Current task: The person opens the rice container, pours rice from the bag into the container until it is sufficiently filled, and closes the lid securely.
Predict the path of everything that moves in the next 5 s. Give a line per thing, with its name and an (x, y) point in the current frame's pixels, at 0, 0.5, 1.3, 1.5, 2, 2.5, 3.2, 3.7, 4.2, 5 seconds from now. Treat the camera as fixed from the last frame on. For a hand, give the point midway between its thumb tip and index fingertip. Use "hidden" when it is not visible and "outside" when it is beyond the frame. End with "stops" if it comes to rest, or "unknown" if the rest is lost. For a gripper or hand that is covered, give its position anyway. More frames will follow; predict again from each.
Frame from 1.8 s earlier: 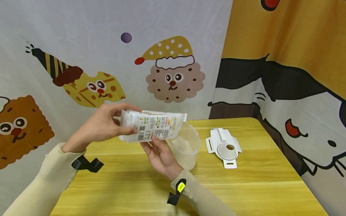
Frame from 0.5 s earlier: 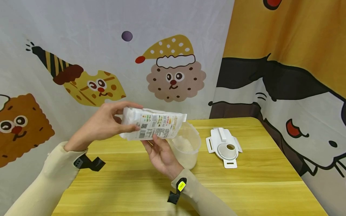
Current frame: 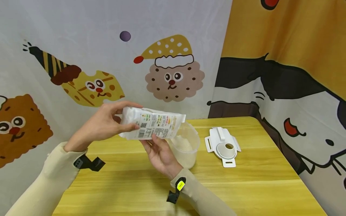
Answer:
white printed rice bag: (152, 124) (153, 123) (155, 121) (157, 120) (157, 120) (157, 121) (159, 121) (163, 119) (165, 116) (166, 113)
left hand: (141, 119) (142, 117) (145, 113) (146, 111) (147, 112) (149, 113) (156, 112) (163, 110) (164, 107) (157, 107)
right hand: (151, 130) (152, 129) (153, 128) (154, 128) (147, 135) (144, 149) (177, 110) (171, 112) (172, 112) (177, 109)

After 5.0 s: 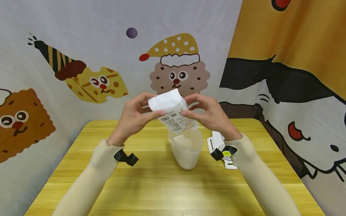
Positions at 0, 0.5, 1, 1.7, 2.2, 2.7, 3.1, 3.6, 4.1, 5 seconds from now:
white printed rice bag: (172, 112) (176, 111) (175, 112) (174, 113) (175, 111) (176, 111) (185, 109) (197, 108) (212, 112) (239, 121)
left hand: (163, 107) (167, 110) (170, 118) (170, 118) (174, 122) (177, 124) (175, 126) (171, 133) (173, 137) unknown
right hand: (183, 108) (186, 106) (186, 106) (190, 121) (188, 119) (191, 118) (199, 114) (211, 113) (224, 115) (250, 121)

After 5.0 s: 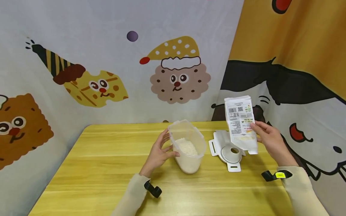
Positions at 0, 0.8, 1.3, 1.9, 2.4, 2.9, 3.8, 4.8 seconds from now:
white printed rice bag: (241, 124) (257, 138) (260, 145) (260, 147) (256, 145) (254, 149) stops
white container lid with spout: (228, 149) (228, 149) (228, 149) (228, 149) (228, 149) (228, 149) (225, 150) (219, 159)
right hand: (252, 123) (270, 136) (275, 145) (273, 145) (259, 137) (238, 135) (225, 137) (225, 137)

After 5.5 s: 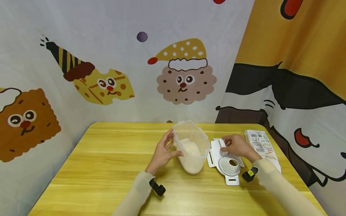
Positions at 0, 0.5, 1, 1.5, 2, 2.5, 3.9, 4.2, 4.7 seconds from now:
white container lid with spout: (226, 159) (227, 154) (233, 143) (231, 135) (219, 133) (204, 133) (192, 141) stops
right hand: (223, 145) (226, 139) (233, 127) (231, 118) (218, 114) (203, 114) (185, 124) stops

